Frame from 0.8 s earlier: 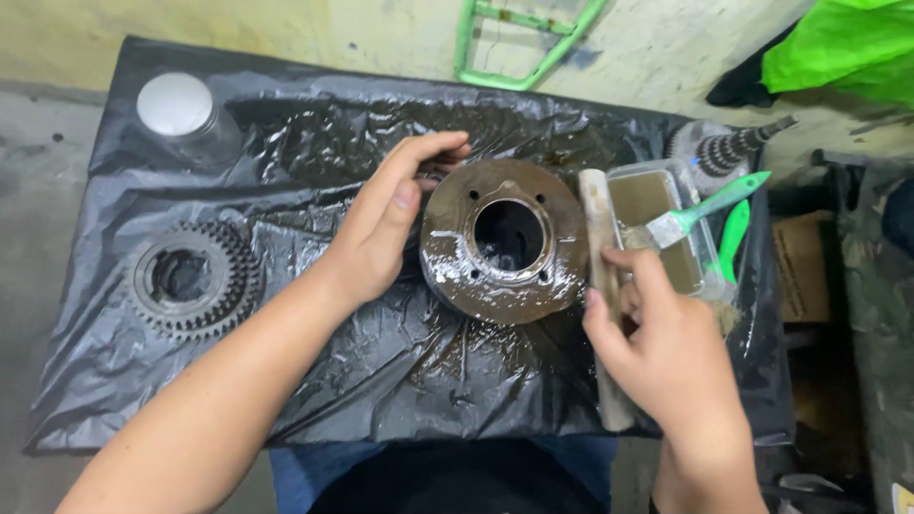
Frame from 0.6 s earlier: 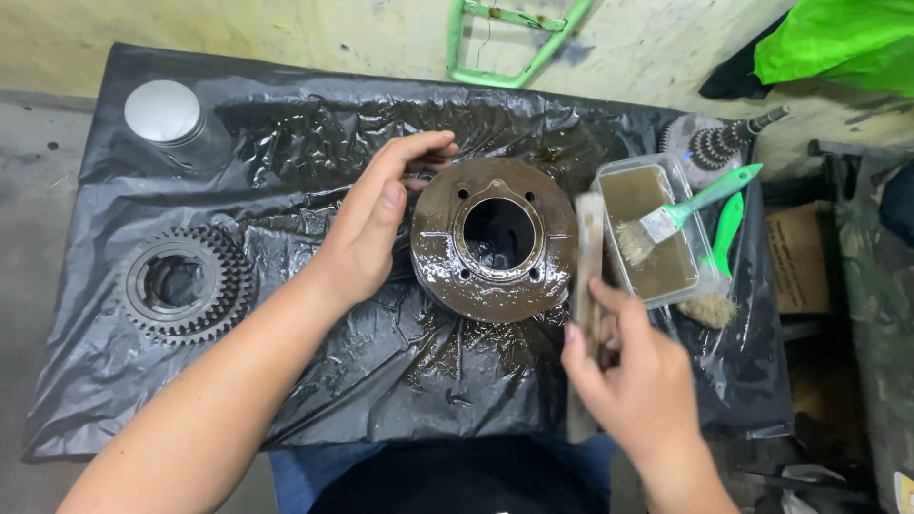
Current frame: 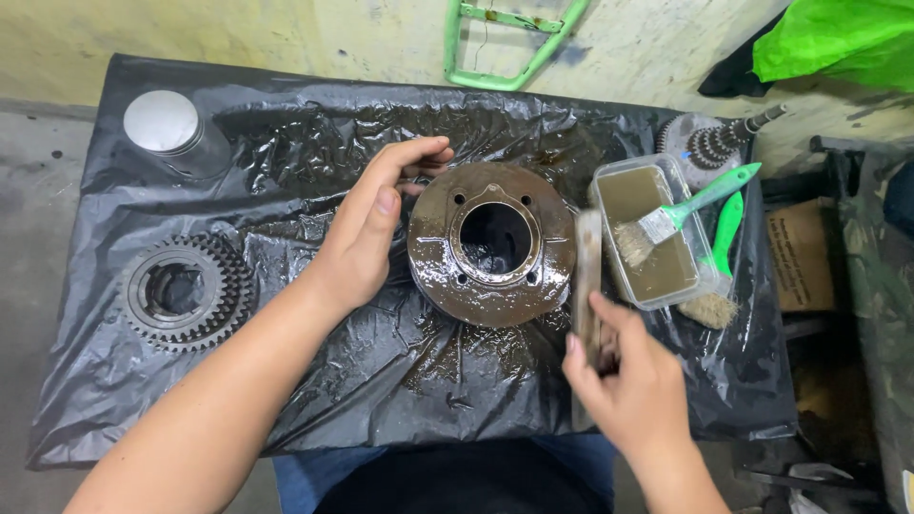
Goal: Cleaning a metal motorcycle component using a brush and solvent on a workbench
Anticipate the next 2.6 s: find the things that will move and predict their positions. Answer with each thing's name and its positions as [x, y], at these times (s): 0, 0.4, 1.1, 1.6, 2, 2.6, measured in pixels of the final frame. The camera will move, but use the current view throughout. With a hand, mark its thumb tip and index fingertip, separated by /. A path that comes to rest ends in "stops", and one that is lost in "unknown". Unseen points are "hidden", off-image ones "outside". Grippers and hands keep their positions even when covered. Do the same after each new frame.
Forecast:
wooden-handled wire brush: [586, 320] [583, 297] [580, 321] [587, 297] [585, 326] [584, 310]
left hand: [389, 189]/[441, 144] [390, 186]/[442, 142] [390, 189]/[442, 144] [401, 187]/[447, 143] [409, 197]/[446, 150] [406, 196]/[450, 146]
right hand: [576, 346]/[599, 302] [568, 327]/[599, 277] [559, 356]/[595, 304] [566, 330]/[600, 277] [566, 349]/[591, 303] [562, 335]/[594, 286]

